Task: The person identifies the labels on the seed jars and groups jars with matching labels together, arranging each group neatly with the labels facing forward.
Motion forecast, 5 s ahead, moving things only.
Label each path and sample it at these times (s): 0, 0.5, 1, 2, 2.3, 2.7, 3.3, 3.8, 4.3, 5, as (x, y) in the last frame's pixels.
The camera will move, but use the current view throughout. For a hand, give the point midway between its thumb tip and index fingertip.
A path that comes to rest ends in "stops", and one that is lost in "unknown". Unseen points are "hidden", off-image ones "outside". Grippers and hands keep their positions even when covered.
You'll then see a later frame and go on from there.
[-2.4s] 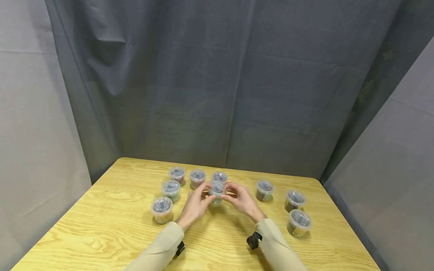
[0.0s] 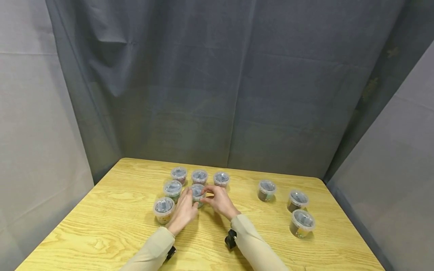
seed jar with green label: (267, 190) (267, 190) (267, 190) (267, 190) (267, 190) (266, 191) (261, 192) (257, 193) (255, 188) (249, 185)
left hand: (202, 193) (212, 189) (230, 190) (261, 193) (264, 191) (267, 191) (262, 194) (260, 192) (256, 187) (251, 189)
right hand: (208, 195) (222, 190) (242, 189) (278, 186) (277, 187) (276, 189) (270, 193) (265, 195) (263, 190) (259, 183)

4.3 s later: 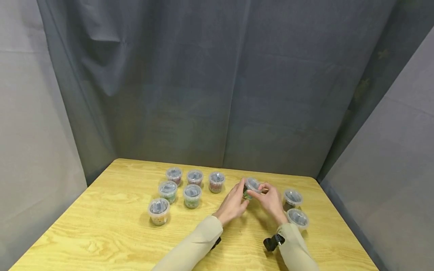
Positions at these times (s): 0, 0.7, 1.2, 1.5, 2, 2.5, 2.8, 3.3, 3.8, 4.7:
seed jar with green label: (250, 188) (244, 185) (240, 183) (240, 183) (239, 185) (236, 187) (235, 186) (232, 186) (227, 191) (219, 198)
left hand: (252, 187) (246, 189) (244, 187) (244, 187) (245, 188) (242, 189) (241, 187) (239, 188) (232, 188) (223, 198)
right hand: (258, 190) (254, 183) (254, 182) (253, 183) (254, 184) (249, 186) (248, 185) (246, 185) (241, 192) (231, 199)

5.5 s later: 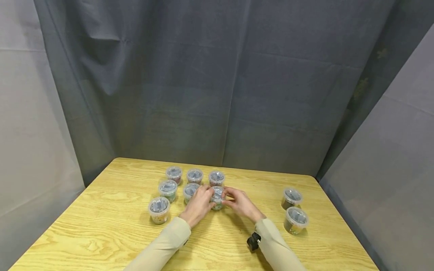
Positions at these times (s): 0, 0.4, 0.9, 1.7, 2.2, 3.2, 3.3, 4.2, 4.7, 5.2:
seed jar with orange label: (296, 221) (296, 221) (296, 221) (296, 221) (296, 221) (281, 213) (278, 211) (263, 199) (254, 194) (248, 190)
left hand: (221, 199) (222, 198) (235, 193) (269, 207) (287, 217) (280, 212) (278, 209) (265, 196) (257, 189) (253, 184)
right hand: (229, 199) (228, 197) (250, 189) (293, 195) (301, 205) (290, 200) (287, 198) (276, 190) (268, 186) (261, 187)

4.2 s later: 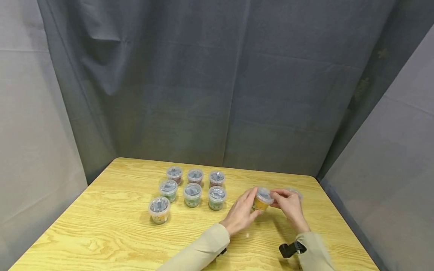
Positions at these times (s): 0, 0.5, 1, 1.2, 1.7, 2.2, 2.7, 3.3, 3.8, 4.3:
seed jar with orange label: (262, 199) (254, 194) (248, 190) (248, 190) (246, 189) (239, 187) (232, 188) (223, 189) (217, 192) (210, 197)
left hand: (265, 196) (257, 189) (253, 185) (253, 185) (252, 187) (245, 184) (238, 185) (227, 186) (222, 186) (215, 190)
right hand: (276, 190) (268, 186) (261, 188) (262, 190) (261, 190) (254, 186) (247, 186) (236, 190) (231, 193) (223, 197)

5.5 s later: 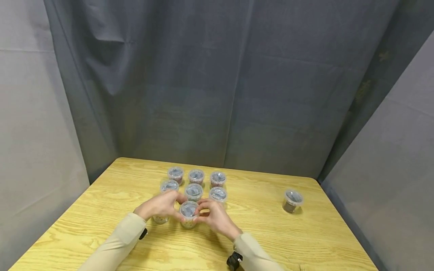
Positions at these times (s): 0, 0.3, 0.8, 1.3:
left hand: (195, 210) (195, 209) (195, 209) (198, 200)

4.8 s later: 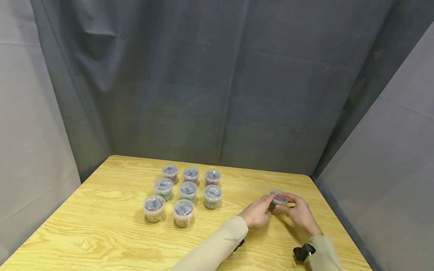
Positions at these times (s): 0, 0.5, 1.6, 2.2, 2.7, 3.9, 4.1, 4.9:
seed jar with orange label: (277, 201) (271, 192) (256, 188) (252, 186) (250, 184) (244, 186) (241, 186) (229, 194)
left hand: (277, 201) (272, 191) (261, 188) (258, 185) (255, 183) (248, 185) (244, 185) (234, 183)
right hand: (282, 198) (279, 192) (268, 186) (265, 184) (262, 183) (257, 186) (255, 186) (243, 193)

